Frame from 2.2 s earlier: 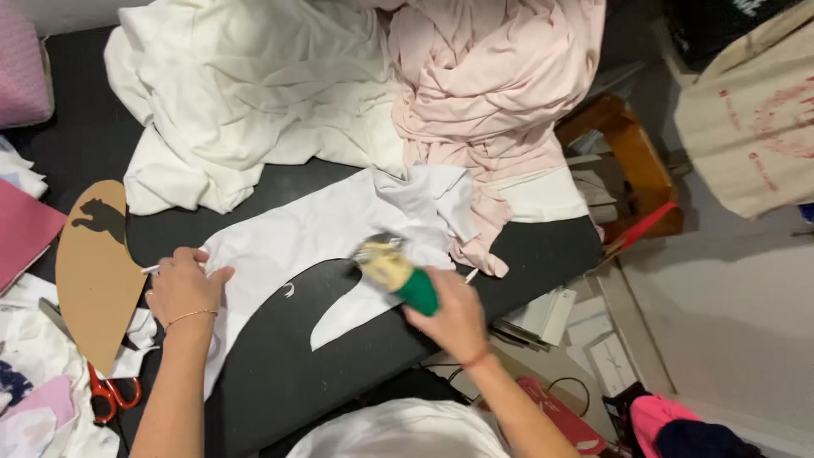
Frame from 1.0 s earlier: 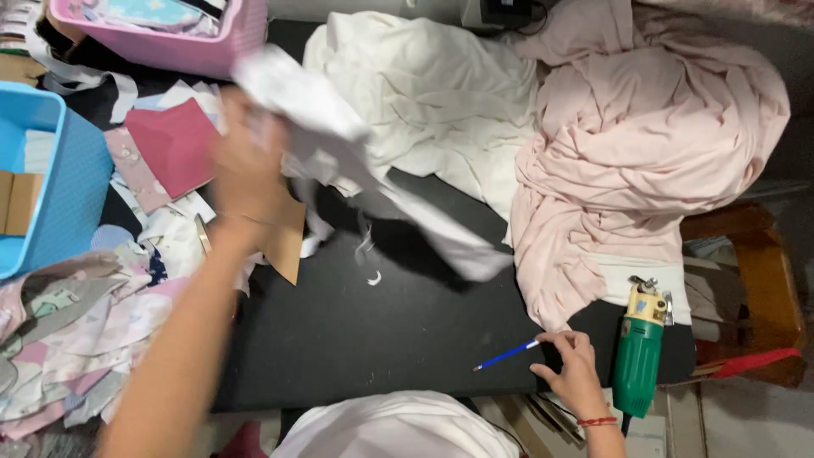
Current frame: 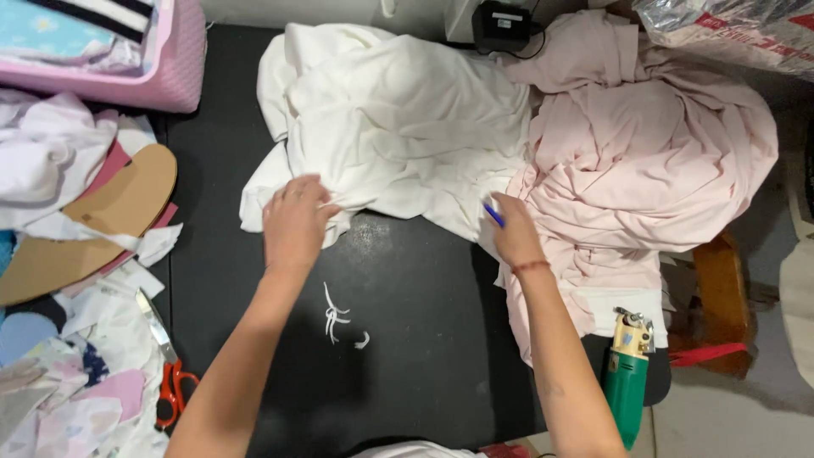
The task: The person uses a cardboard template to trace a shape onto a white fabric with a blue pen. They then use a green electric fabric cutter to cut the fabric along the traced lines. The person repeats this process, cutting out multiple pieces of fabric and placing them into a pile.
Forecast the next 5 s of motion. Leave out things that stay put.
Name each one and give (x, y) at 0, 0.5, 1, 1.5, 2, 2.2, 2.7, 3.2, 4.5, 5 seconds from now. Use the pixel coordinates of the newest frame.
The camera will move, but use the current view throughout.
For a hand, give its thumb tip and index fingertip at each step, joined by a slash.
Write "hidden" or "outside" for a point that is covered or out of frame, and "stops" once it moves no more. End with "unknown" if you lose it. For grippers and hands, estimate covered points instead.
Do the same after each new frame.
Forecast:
green electric fabric cutter: (627, 378) (627, 378) (627, 378) (627, 378) (627, 378) (627, 378) (627, 378) (627, 378) (577, 396) (588, 381)
blue pen: (493, 215) (705, 180) outside outside outside outside outside hidden (731, 434) (813, 357)
large cream-white fabric: (388, 127) (429, 123) (392, 156) (400, 166) (444, 154) (441, 151) (418, 153) (471, 165) (474, 173) (479, 170)
pale pink fabric: (642, 165) (642, 165) (642, 165) (628, 169) (706, 242) (666, 272) (578, 249) (658, 258) (689, 276) (689, 276)
left hand: (335, 210)/(323, 203) (295, 126)/(291, 130) (268, 195)/(269, 185) (469, 260)/(472, 205) (441, 232)/(439, 207) (443, 233)/(442, 207) (430, 233)/(428, 208) (459, 259)/(463, 224) (331, 168)/(337, 164) (522, 252)/(495, 232)
right hand: (490, 228)/(494, 195) (611, 170)/(620, 163) (715, 246)/(742, 229) (675, 190)/(676, 179) outside outside (687, 300)/(710, 282) (795, 250)/(783, 282) (571, 426)/(594, 393) (603, 369)/(602, 353)

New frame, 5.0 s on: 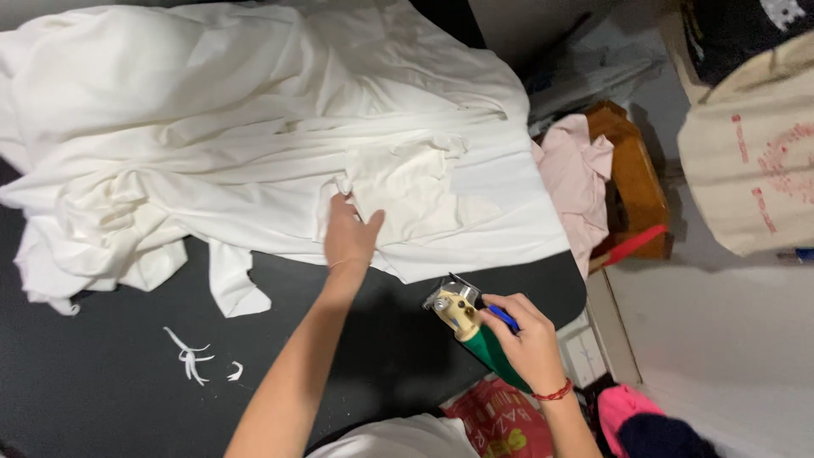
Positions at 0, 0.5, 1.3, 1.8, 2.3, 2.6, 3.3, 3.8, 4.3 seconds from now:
blue pen: (502, 317) (463, 268) (331, 253) (516, 137) (575, 167) (604, 182) (516, 240) (559, 164) (210, 372)
large cream-white fabric: (273, 146) (273, 146) (261, 164) (224, 157) (261, 163) (296, 163) (270, 218) (196, 142) (197, 206)
small cream fabric offcut: (402, 191) (307, 231) outside stops
left hand: (387, 216)/(356, 203) (293, 241)/(291, 237) outside (11, 263)/outside outside (182, 284)/(168, 279) (179, 443)/(207, 402) outside unknown
right hand: (483, 318)/(482, 300) (459, 268)/(447, 251) (335, 287)/(336, 240) (518, 170)/(512, 150) unknown

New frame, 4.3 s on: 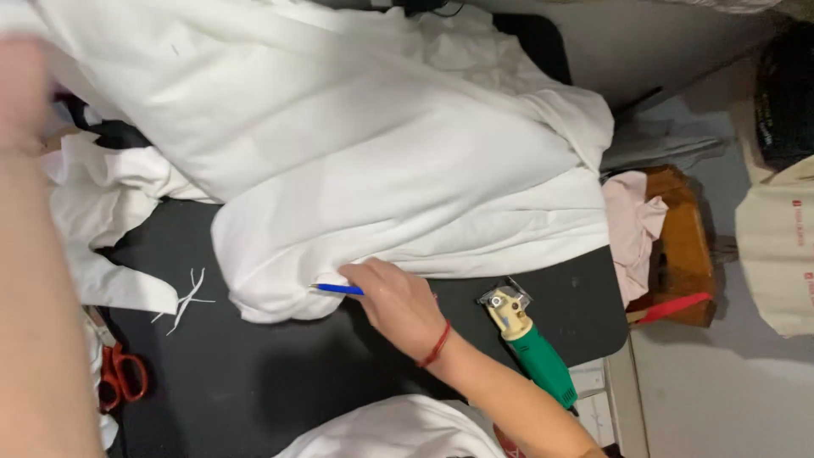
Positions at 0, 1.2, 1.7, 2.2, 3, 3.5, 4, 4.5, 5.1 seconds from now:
green electric fabric cutter: (529, 347) (529, 347) (529, 347) (529, 347) (529, 347) (524, 343) (463, 369) stops
blue pen: (338, 289) (514, 247) (640, 170) (638, 291) (556, 222) (539, 337) (506, 337) (553, 288) (497, 236)
large cream-white fabric: (369, 153) (377, 184) (362, 174) (387, 196) (390, 191) (391, 193) (389, 197) (391, 200) (399, 196)
right hand: (360, 298)/(343, 274) (508, 255)/(512, 242) (631, 183)/(622, 175) (638, 289)/(608, 265) (549, 238)/(546, 228) (506, 358)/(531, 332) (485, 343)/(496, 329) (556, 284)/(550, 278) (495, 239)/(486, 218)

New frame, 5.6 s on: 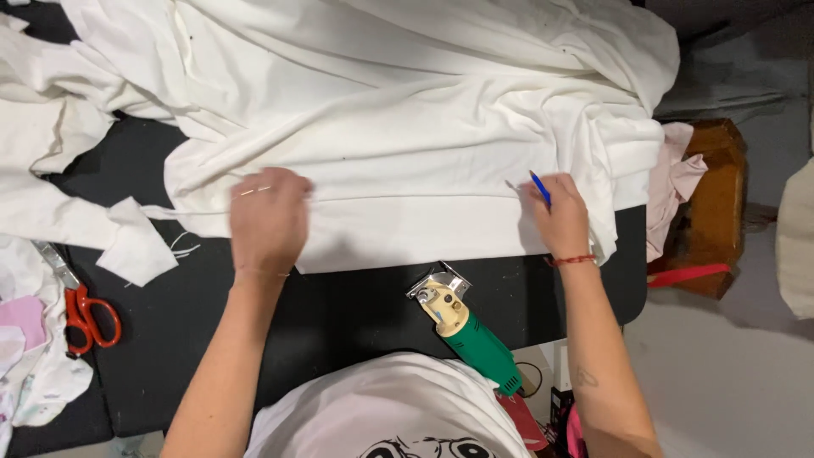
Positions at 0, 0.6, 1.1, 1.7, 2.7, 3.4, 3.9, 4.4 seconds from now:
blue pen: (541, 190) (630, 223) (604, 188) (569, 170) (365, 295) (330, 338) (295, 351) (440, 285)
curved cardboard template with black cat print: outside outside outside outside outside outside hidden (368, 283)
large cream-white fabric: (407, 127) (406, 139) (404, 127) (400, 123) (364, 108) stops
left hand: (289, 189)/(296, 180) (269, 253)/(273, 259) (256, 216)/(248, 216) (274, 187)/(277, 174) (151, 353)/(157, 339) outside unknown
right hand: (529, 195)/(527, 183) (605, 227)/(599, 228) (573, 197)/(579, 191) (547, 170)/(552, 158) (341, 306)/(340, 284) (289, 314)/(286, 314) (253, 336)/(251, 329) (441, 259)/(391, 221)

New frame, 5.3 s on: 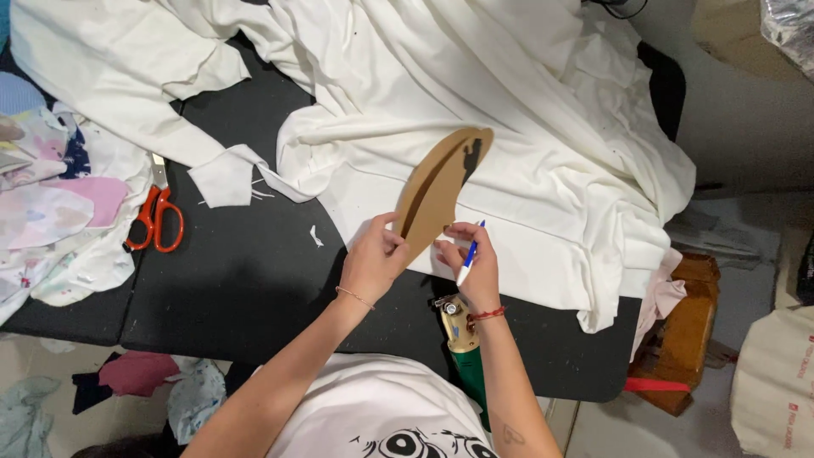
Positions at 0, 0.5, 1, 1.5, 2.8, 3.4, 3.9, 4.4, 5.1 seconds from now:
blue pen: (471, 254) (534, 262) (521, 240) (519, 239) (486, 231) (444, 218) (527, 231) (546, 272) (459, 293)
curved cardboard template with black cat print: (436, 191) (458, 226) (450, 241) (436, 236) (434, 237) (440, 235) (436, 234) (431, 237) (429, 238)
left hand: (404, 246)/(392, 218) (400, 221)/(418, 207) (401, 237)/(413, 222) (428, 276)/(439, 264) (428, 267)/(434, 260) (425, 273)/(435, 262) (454, 253)/(461, 256) (483, 246)/(498, 248) (483, 239)/(498, 238)
right hand: (442, 241)/(456, 225) (508, 233)/(535, 215) (506, 228)/(517, 221) (506, 226)/(517, 223) (466, 226)/(471, 219) (423, 227)/(424, 221) (514, 223)/(515, 221) (538, 257)/(543, 254) (469, 279)/(470, 275)

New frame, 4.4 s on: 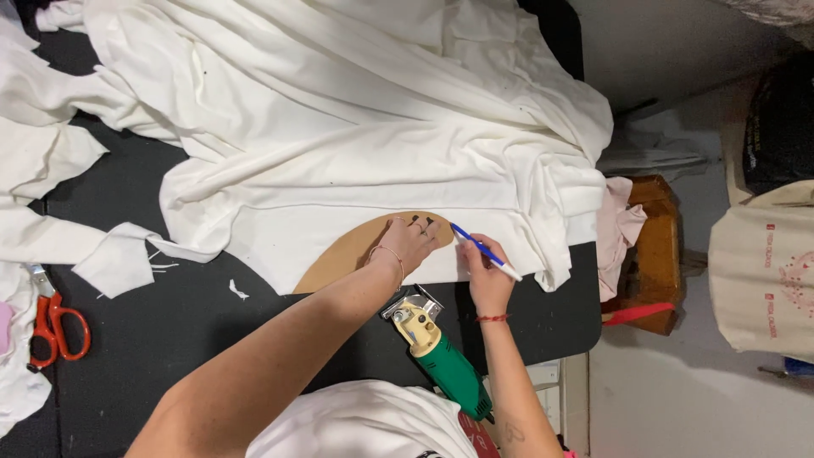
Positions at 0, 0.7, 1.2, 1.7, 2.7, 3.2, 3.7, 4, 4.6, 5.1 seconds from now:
green electric fabric cutter: (438, 355) (438, 355) (438, 355) (431, 347) (252, 378) (249, 355) (263, 317) (273, 280) (305, 239) (292, 370)
blue pen: (486, 252) (402, 301) (509, 300) (497, 323) stops
curved cardboard template with black cat print: (369, 248) (370, 249) (379, 246) (287, 192) (111, 220) stops
large cream-white fabric: (375, 127) (375, 127) (375, 127) (375, 127) (375, 127) (312, 164) (311, 156) (313, 152) (317, 146) (327, 135)
left hand: (417, 245)/(435, 241) (416, 238)/(433, 231) (367, 301)/(390, 253) (252, 264)/(278, 233) (242, 287)/(258, 279) (243, 281)/(256, 275) (243, 278)/(257, 271) (244, 277)/(257, 268) (244, 280)/(257, 273) (235, 196)/(254, 183)
right hand: (469, 242)/(473, 237) (402, 288)/(402, 283) (498, 319)/(505, 332) (420, 377)/(449, 333) (227, 371)/(280, 367) (226, 331)/(297, 335) (248, 294)/(290, 296) (254, 251)/(280, 275) (291, 206)/(307, 237) (263, 373)/(314, 344)

